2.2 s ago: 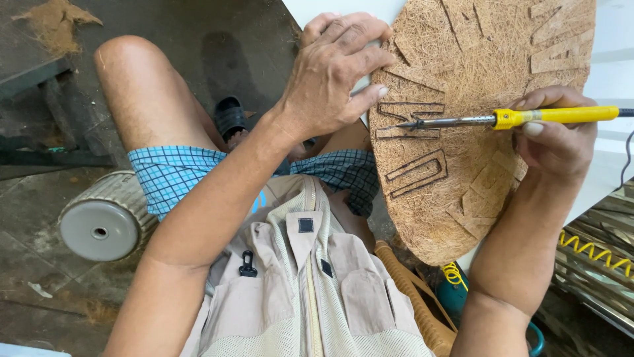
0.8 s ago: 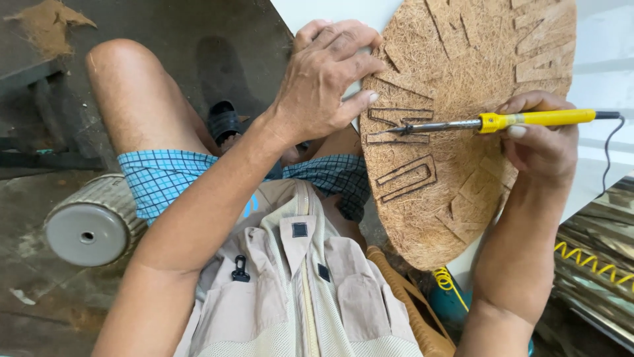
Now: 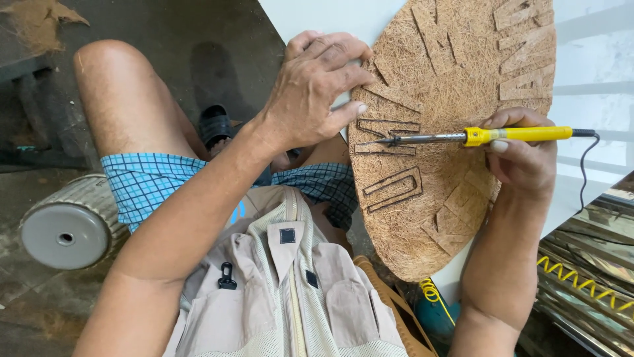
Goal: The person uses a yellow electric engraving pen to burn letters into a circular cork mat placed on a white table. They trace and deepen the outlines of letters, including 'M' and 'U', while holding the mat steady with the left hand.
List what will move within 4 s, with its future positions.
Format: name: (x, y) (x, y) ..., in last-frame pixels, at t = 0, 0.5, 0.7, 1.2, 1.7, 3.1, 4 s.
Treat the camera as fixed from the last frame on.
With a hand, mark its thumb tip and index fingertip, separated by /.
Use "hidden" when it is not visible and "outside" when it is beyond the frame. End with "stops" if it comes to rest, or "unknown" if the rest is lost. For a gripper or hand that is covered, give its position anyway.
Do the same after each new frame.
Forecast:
yellow electric engraving pen: (479, 137) (481, 136) (481, 135) (531, 150) (610, 263) (485, 224) (471, 218)
brown coconut-shaped fiber mat with letters: (453, 116) (453, 115) (454, 115) (464, 120) (551, 118) (568, 116) (560, 125)
left hand: (360, 105)/(369, 81) (361, 105)/(370, 81) (363, 102)/(370, 81) (363, 109)/(376, 82) (428, 139)/(430, 111) (460, 154)/(473, 133) (460, 153)/(472, 135)
right hand: (497, 145)/(492, 126) (497, 145)/(495, 125) (498, 146)/(496, 124) (553, 163)/(547, 141) (619, 284)/(626, 266) (481, 230)/(495, 237) (461, 218)/(472, 231)

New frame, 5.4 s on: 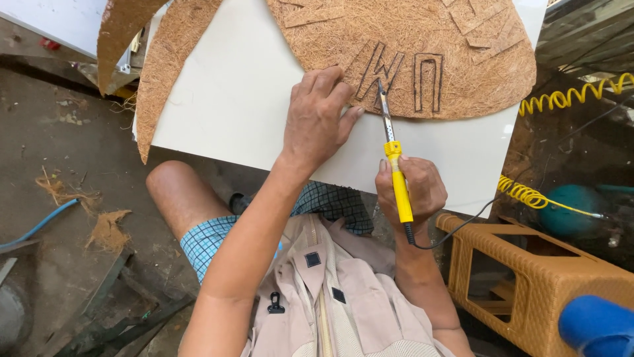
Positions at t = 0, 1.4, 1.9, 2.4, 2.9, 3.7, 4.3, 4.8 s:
yellow electric engraving pen: (393, 154) (392, 154) (391, 156) (482, 183) (534, 126) (464, 134) stops
left hand: (359, 109)/(349, 95) (359, 110)/(349, 94) (359, 110)/(347, 95) (356, 107)/(346, 95) (331, 93)/(320, 62) (342, 108)/(339, 82) stops
right hand: (387, 160)/(400, 163) (386, 161)/(397, 165) (386, 162)/(397, 166) (490, 198)/(505, 193) (547, 136)/(545, 126) (471, 139)/(473, 126) (469, 140)/(472, 126) (467, 143)/(470, 129)

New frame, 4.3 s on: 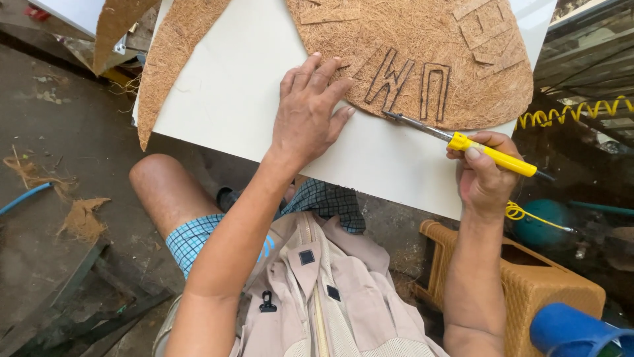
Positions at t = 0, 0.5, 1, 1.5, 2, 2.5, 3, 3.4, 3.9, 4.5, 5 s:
yellow electric engraving pen: (464, 144) (463, 145) (468, 145) (464, 143) (463, 143) (463, 144) (464, 143) (465, 144) (465, 144) (465, 146) (520, 136)
left hand: (351, 110)/(350, 84) (351, 110)/(349, 84) (351, 110)/(349, 85) (351, 110)/(349, 84) (351, 109)/(349, 85) (351, 110)/(350, 85) (351, 109)/(350, 87) (351, 109)/(349, 86) (351, 109)/(349, 85) (350, 109)/(349, 85) (339, 95)/(334, 64)
right hand: (470, 150)/(473, 137) (469, 153)/(472, 139) (475, 153)/(478, 139) (471, 151)/(474, 138) (470, 151)/(474, 139) (470, 151)/(475, 140) (472, 151)/(476, 138) (471, 152)/(477, 139) (471, 153)/(476, 140) (472, 153)/(475, 141) (532, 145)/(528, 132)

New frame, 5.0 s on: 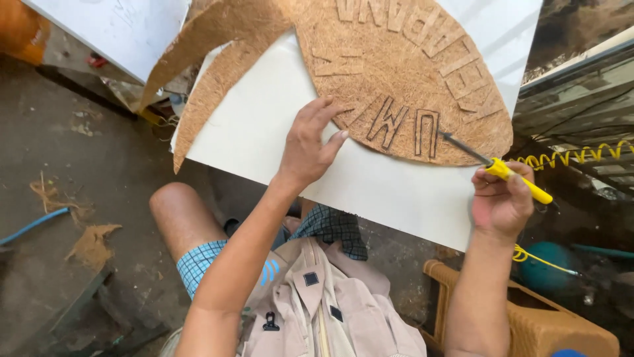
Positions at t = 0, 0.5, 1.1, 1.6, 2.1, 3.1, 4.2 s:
yellow electric engraving pen: (500, 170) (535, 177) (535, 175) (520, 175) (478, 180) (530, 136) (501, 160)
brown coconut-shaped fiber mat with letters: (392, 72) (392, 72) (392, 72) (392, 72) (392, 72) (386, 96) (361, 109)
left hand: (345, 131)/(341, 107) (210, 132)/(196, 112) (287, 163)/(274, 133) (344, 133)/(332, 101) (354, 142)/(339, 100) (334, 146)/(320, 113) (314, 131)/(291, 89)
right hand: (511, 177)/(508, 166) (543, 185)/(541, 175) (545, 184)/(536, 175) (531, 183)/(530, 177) (487, 188)/(488, 177) (539, 143)/(540, 136) (512, 168)/(515, 159)

